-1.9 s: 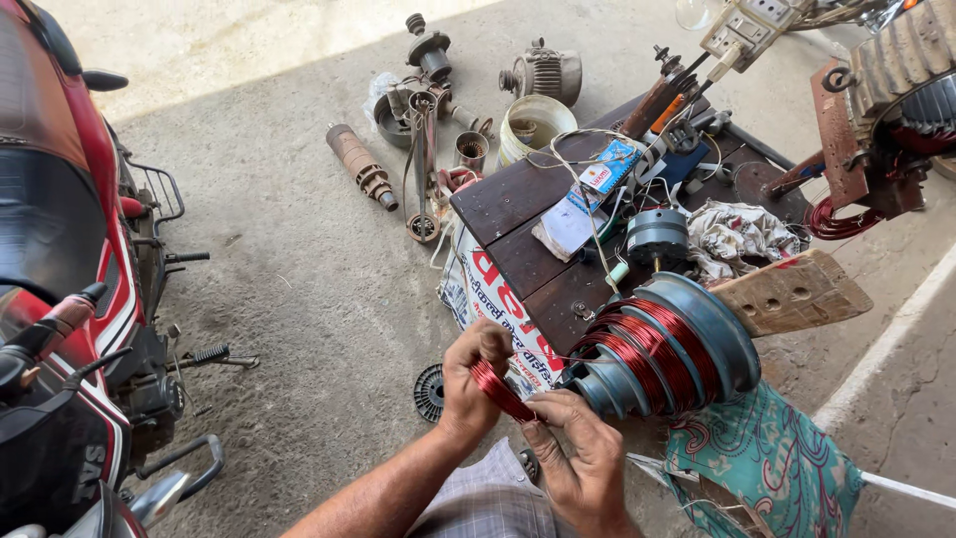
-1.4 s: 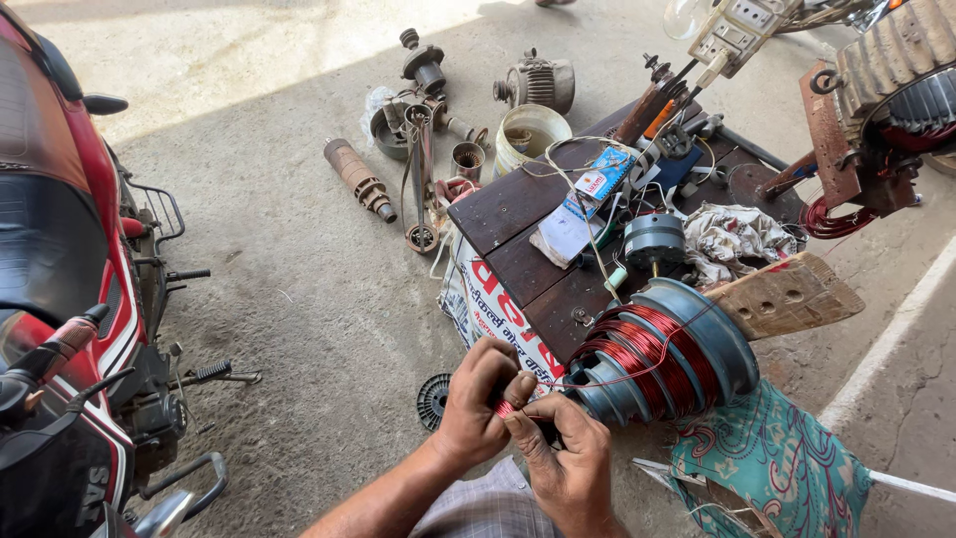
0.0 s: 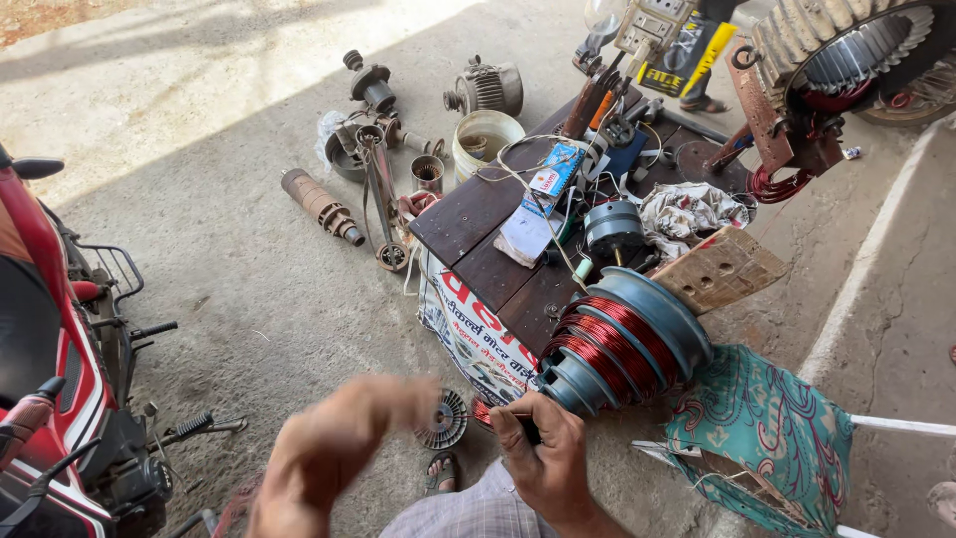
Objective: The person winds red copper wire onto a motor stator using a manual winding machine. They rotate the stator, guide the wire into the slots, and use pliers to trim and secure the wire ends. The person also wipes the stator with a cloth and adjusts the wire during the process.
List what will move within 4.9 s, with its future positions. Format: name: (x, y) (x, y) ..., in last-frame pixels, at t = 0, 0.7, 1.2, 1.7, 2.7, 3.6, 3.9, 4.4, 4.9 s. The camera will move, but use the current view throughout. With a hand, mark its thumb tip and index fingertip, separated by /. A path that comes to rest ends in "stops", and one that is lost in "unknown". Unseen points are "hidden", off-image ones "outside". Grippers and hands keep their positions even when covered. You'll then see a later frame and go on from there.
bundle of red copper wire coils: (490, 414) (530, 402) (534, 406) (538, 407) (559, 414) (523, 415) (554, 401) stops
left hand: (305, 515)/(373, 487) (555, 372)/(560, 344) (564, 395)/(565, 336) (579, 412)/(572, 343) (566, 421)/(613, 379) (556, 407)/(523, 368) (589, 409)/(566, 326) (592, 421)/(600, 346) (587, 412)/(564, 338)
right hand: (493, 416)/(505, 424) (599, 435)/(612, 429) (607, 415)/(628, 414) (607, 413)/(625, 412) (589, 421)/(609, 415) (576, 454)/(581, 442) (624, 412)/(644, 405) (610, 427)/(624, 414) (611, 422)/(626, 402)

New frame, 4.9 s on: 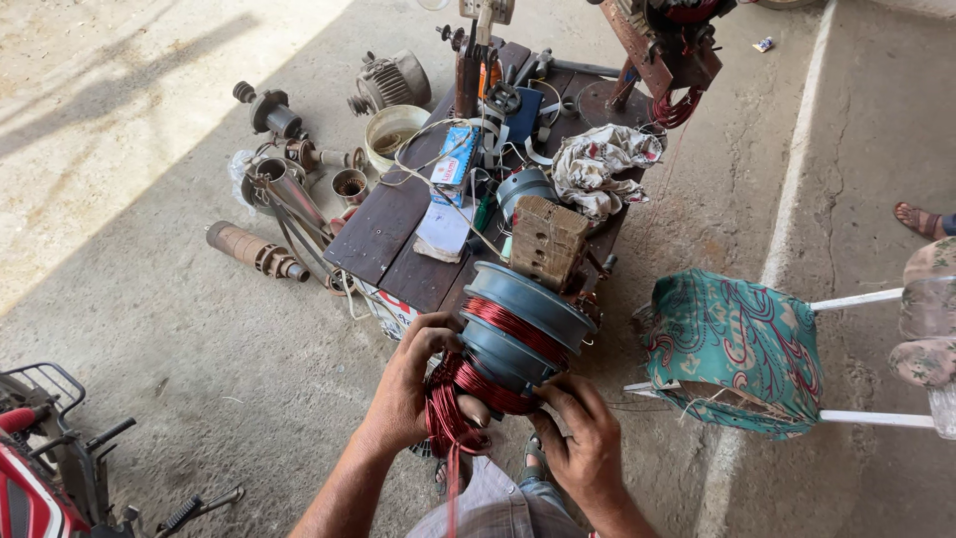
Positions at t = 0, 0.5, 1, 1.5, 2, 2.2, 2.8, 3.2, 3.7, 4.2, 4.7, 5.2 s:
bundle of red copper wire coils: (457, 411) (452, 402) (424, 430) (409, 422) (452, 413) (462, 409) (469, 403) (469, 406) (439, 450) (466, 478) (643, 535) outside
left hand: (487, 415)/(456, 343) (480, 407)/(460, 318) (461, 396)/(430, 381) (436, 382)/(425, 354) (500, 378)/(486, 293) (495, 372)/(514, 320) (494, 372)/(458, 311) (465, 375)/(449, 339) (388, 391)/(397, 400) (387, 438)/(410, 436) (625, 524)/(608, 492) outside
right hand: (532, 409)/(540, 385) (526, 408)/(529, 389) (471, 466)/(482, 440) (560, 395)/(574, 373) (558, 385)/(558, 369) (561, 391)/(563, 371) (550, 383)/(553, 370) (533, 414)/(522, 404) (498, 461)/(481, 450) outside/(498, 436) (663, 534)/(655, 510) outside/(756, 521)

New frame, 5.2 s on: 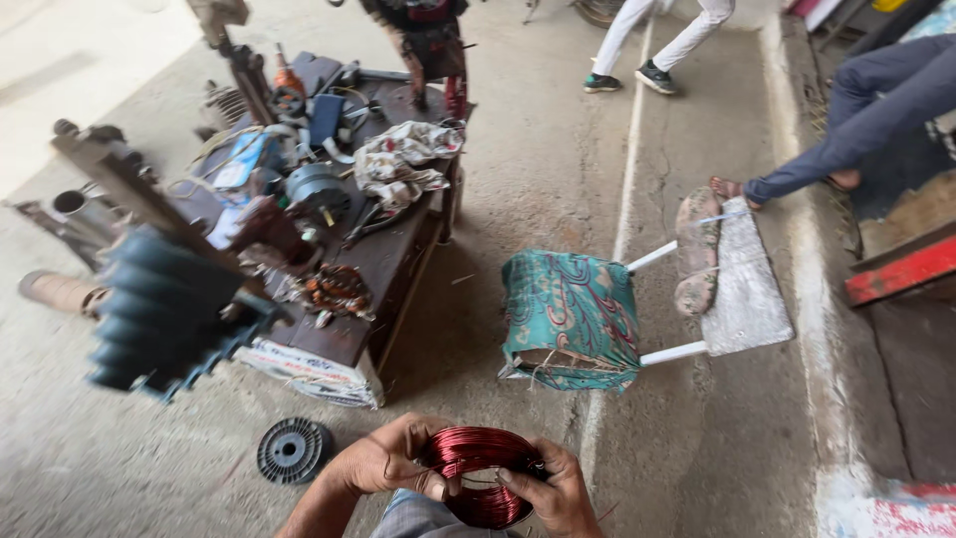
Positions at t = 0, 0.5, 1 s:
bundle of red copper wire coils: (482, 472) (523, 354) (518, 298)
left hand: (444, 494)/(472, 452) (515, 326)/(518, 324) (502, 270)/(504, 264)
right hand: (505, 471)/(502, 448) (542, 360)/(536, 346) (534, 307)/(525, 304)

